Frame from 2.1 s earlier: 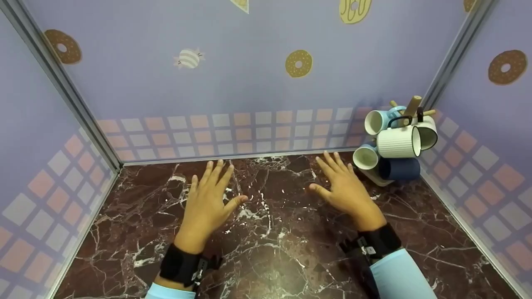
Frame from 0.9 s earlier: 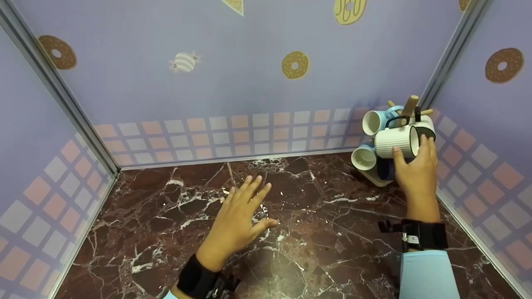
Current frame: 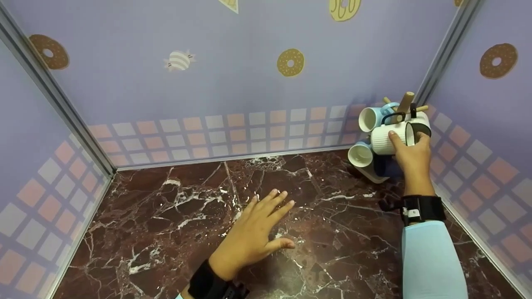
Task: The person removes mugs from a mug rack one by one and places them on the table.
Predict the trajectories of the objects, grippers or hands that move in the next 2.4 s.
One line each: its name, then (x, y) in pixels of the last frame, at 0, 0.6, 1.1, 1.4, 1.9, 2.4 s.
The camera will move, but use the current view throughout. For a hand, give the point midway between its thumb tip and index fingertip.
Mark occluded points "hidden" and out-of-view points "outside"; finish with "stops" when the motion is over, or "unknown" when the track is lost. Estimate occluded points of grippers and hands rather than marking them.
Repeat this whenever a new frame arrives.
white ribbed mug with black handle: (391, 139) (394, 138) (394, 138) (395, 139) (386, 142) (341, 147)
right hand: (404, 128) (404, 129) (404, 129) (405, 130) (395, 132) (347, 136)

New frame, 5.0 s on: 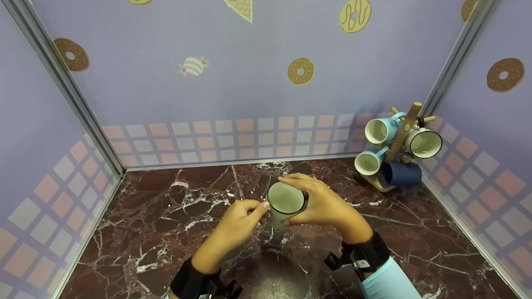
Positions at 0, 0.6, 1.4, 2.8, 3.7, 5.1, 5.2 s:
white ribbed mug with black handle: (284, 203) (279, 200) (231, 175) (142, 191) (140, 195) stops
left hand: (266, 208) (263, 203) (219, 180) (131, 196) (127, 199) (116, 191) (118, 188)
right hand: (279, 198) (278, 191) (276, 186) (232, 256) (232, 257) (234, 249) (236, 246)

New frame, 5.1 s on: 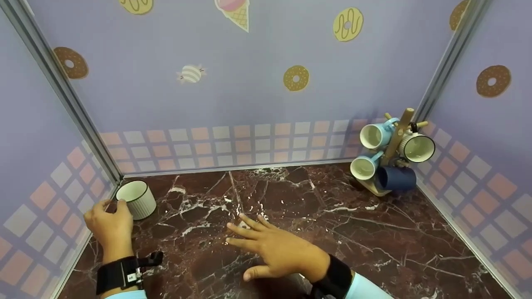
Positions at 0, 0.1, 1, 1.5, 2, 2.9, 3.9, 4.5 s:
left hand: (113, 197) (115, 193) (218, 169) (236, 181) (246, 188) (259, 199) (278, 212) (287, 220)
right hand: (231, 254) (232, 251) (255, 215) (275, 195) (288, 183) (301, 175) (378, 114) (399, 112)

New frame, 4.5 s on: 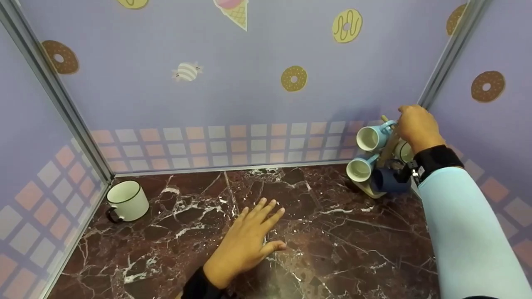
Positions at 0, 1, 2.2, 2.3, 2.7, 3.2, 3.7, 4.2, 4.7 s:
white ribbed mug with black handle: (404, 151) (407, 151) (391, 156) (389, 155) (385, 155) stops

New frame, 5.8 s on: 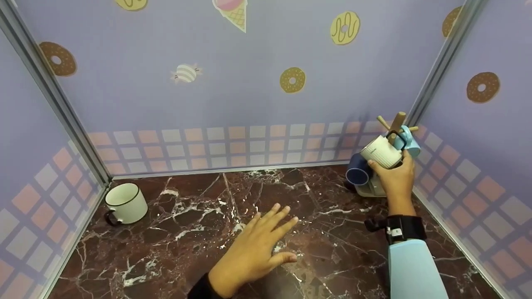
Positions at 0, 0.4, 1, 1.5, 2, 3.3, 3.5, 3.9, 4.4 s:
white ribbed mug with black handle: (382, 154) (382, 153) (381, 151) (378, 149) (348, 145) (257, 184) (250, 191) (247, 196) (244, 197)
right hand: (385, 152) (383, 154) (382, 153) (379, 150) (349, 149) (261, 188) (254, 196) (251, 200) (263, 189)

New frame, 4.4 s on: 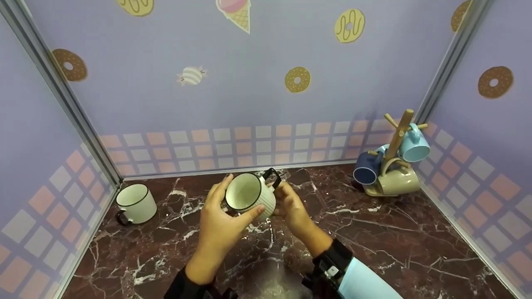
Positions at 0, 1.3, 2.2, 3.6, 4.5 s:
white ribbed mug with black handle: (250, 196) (264, 215) (271, 210) (271, 189) (257, 184)
left hand: (246, 188) (259, 205) (254, 195) (262, 206) (244, 195)
right hand: (269, 188) (273, 208) (266, 208) (264, 193) (269, 186)

